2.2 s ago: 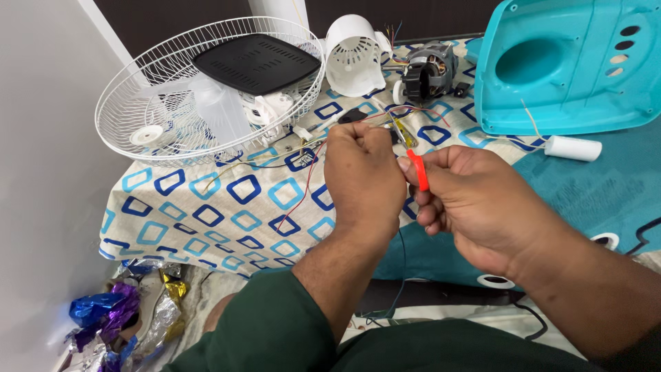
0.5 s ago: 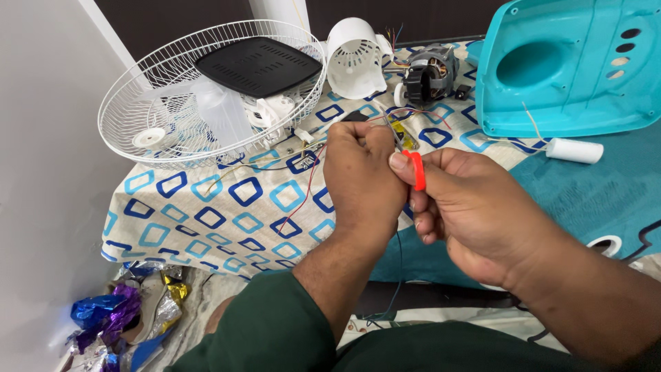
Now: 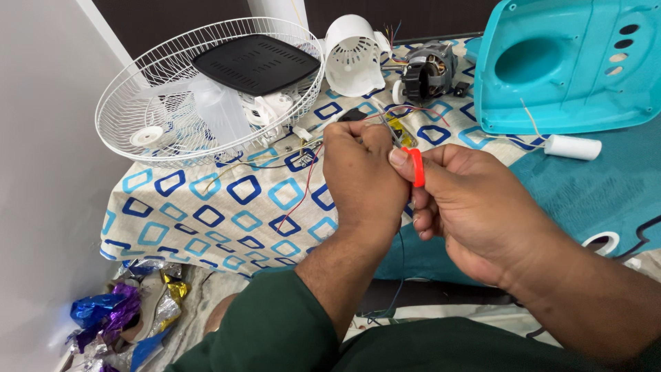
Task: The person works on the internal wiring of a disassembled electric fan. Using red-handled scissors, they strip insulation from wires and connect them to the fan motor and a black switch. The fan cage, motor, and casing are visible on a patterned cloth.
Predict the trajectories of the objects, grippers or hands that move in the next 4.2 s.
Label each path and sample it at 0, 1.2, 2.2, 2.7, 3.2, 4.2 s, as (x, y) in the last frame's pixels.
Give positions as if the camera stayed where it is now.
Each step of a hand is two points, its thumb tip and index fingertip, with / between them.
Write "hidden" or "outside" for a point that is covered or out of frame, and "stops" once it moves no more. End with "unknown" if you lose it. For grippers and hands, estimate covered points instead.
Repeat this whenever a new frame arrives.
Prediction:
red-handled scissors: (410, 156) (470, 182) hidden hidden hidden (464, 161)
thin blue wire: (402, 246) (387, 234) (387, 229) (380, 234) (372, 238) (385, 220)
left hand: (374, 126)/(370, 135) (392, 136)/(397, 146) (408, 141)/(404, 156) (409, 127)/(414, 136) (417, 127)/(422, 136) (401, 122)/(394, 135)
right hand: (402, 154)/(411, 178) (480, 195)/(497, 176) (417, 140)/(418, 131) (443, 92)/(449, 147) (420, 118)/(428, 125) (412, 123)/(414, 107)

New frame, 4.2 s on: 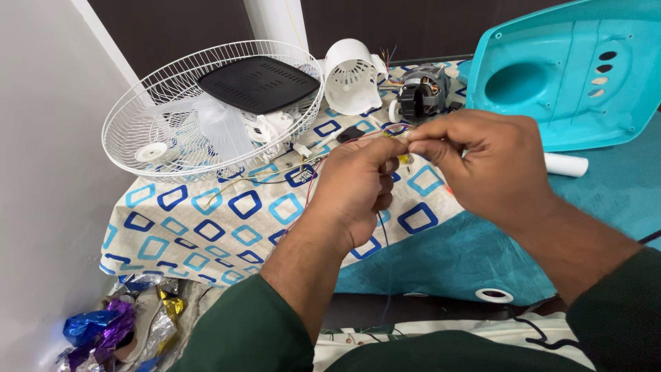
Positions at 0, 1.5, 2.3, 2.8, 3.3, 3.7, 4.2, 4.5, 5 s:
red-handled scissors: (449, 190) (449, 190) (449, 190) (449, 190) hidden hidden hidden hidden (467, 181)
thin blue wire: (386, 238) (376, 204) (366, 165) (385, 172) (416, 173) (361, 258) (384, 263) (376, 268) (379, 266)
left hand: (400, 143)/(393, 155) (348, 109)/(352, 119) (224, 170)/(230, 172) (258, 158)/(230, 150) (407, 173)/(415, 164) (380, 172)/(388, 173) (420, 186)/(420, 193) (410, 180)/(415, 189) (398, 172)/(409, 178)
right hand: (411, 145)/(413, 130) (392, 201)/(377, 196) (509, 126)/(511, 137) (495, 139)/(492, 145) (446, 170)/(435, 167) (445, 163)/(436, 158) (421, 176)/(418, 186) (449, 163)/(440, 165) (463, 197)/(473, 166)

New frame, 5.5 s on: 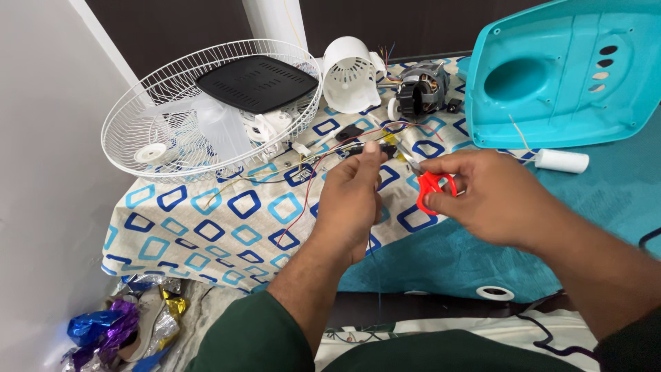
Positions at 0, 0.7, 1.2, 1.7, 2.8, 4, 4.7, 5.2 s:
red-handled scissors: (428, 181) (450, 170) (454, 163) (420, 178) stops
thin blue wire: (374, 258) (360, 269) (362, 238) (363, 242) (364, 249) (372, 237) (370, 238) (366, 240)
left hand: (374, 147)/(388, 168) (384, 191)/(379, 171) (378, 162)/(383, 141) (387, 137)/(390, 137) (400, 144)/(401, 146) (403, 142)/(406, 152) (402, 141)/(406, 151) (401, 147)/(403, 150)
right hand: (420, 201)/(423, 172) (441, 187)/(444, 165) (453, 177)/(452, 152) (421, 192)/(412, 194) (413, 190)/(408, 190) (413, 190)/(411, 195) (419, 190)/(416, 195) (423, 194)/(413, 196)

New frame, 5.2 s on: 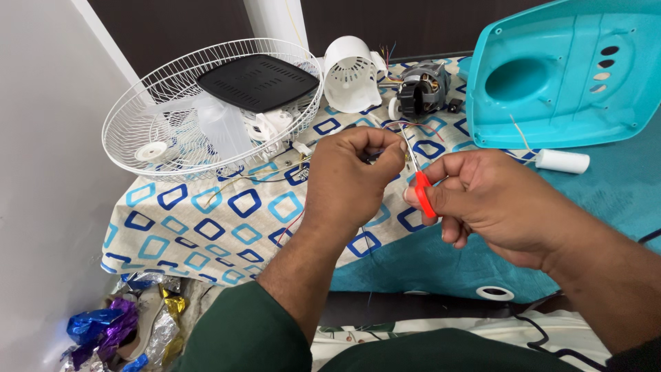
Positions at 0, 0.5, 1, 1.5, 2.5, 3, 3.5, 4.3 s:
thin blue wire: (367, 240) (363, 241) (362, 245) (369, 255) (344, 258) (358, 244) (352, 243) (351, 251)

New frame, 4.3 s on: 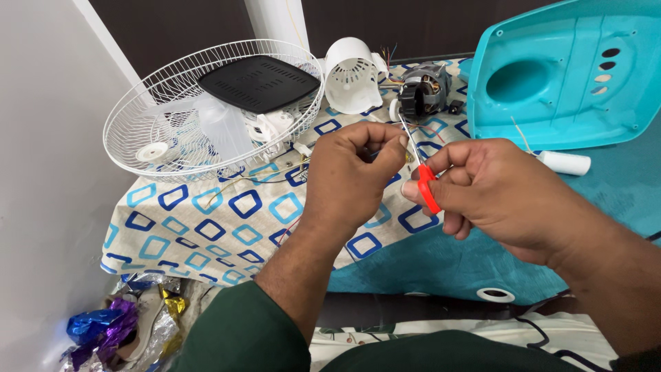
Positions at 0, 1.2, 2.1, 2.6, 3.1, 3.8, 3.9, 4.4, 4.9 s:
right hand: (419, 188)/(421, 188) (426, 194)/(426, 185) (414, 189)/(413, 197) (418, 185)/(411, 199) (415, 188)/(414, 201) (413, 187)/(417, 201) (413, 187)/(416, 198) (417, 190)/(419, 200) (421, 188)/(418, 190)

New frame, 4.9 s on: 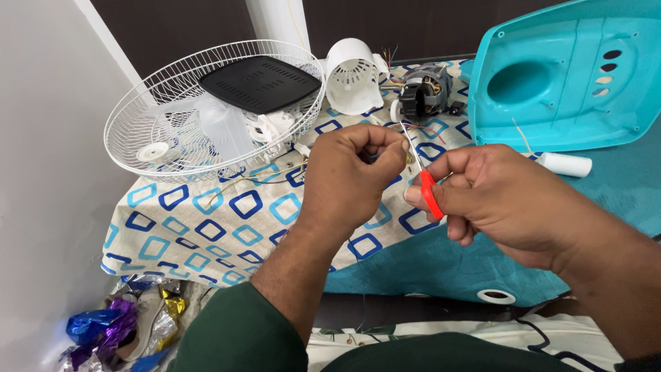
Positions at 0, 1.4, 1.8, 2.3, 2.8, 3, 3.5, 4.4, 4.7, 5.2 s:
red-handled scissors: (426, 178) (424, 173) (417, 173) (412, 169) (420, 169) (451, 147) (465, 168) (452, 165) (452, 166) (436, 171)
thin blue wire: (349, 253) (341, 271) (362, 269) (369, 274) (367, 276) (357, 270) (357, 260) (356, 251) (355, 247) (356, 244)
left hand: (404, 149)/(405, 150) (400, 147)/(400, 152) (398, 146)/(392, 153) (391, 139)/(384, 150) (380, 132)/(370, 146) (370, 124)/(365, 140) (378, 133)/(383, 148) (383, 155)/(384, 165) stops
right hand: (422, 189)/(419, 191) (417, 188)/(419, 196) (408, 177)/(417, 206) (405, 171)/(404, 205) (416, 166)/(400, 185) (440, 140)/(437, 173) (463, 179)/(482, 171) (469, 174)/(471, 171) (468, 180)/(482, 183) (443, 167)/(449, 153)

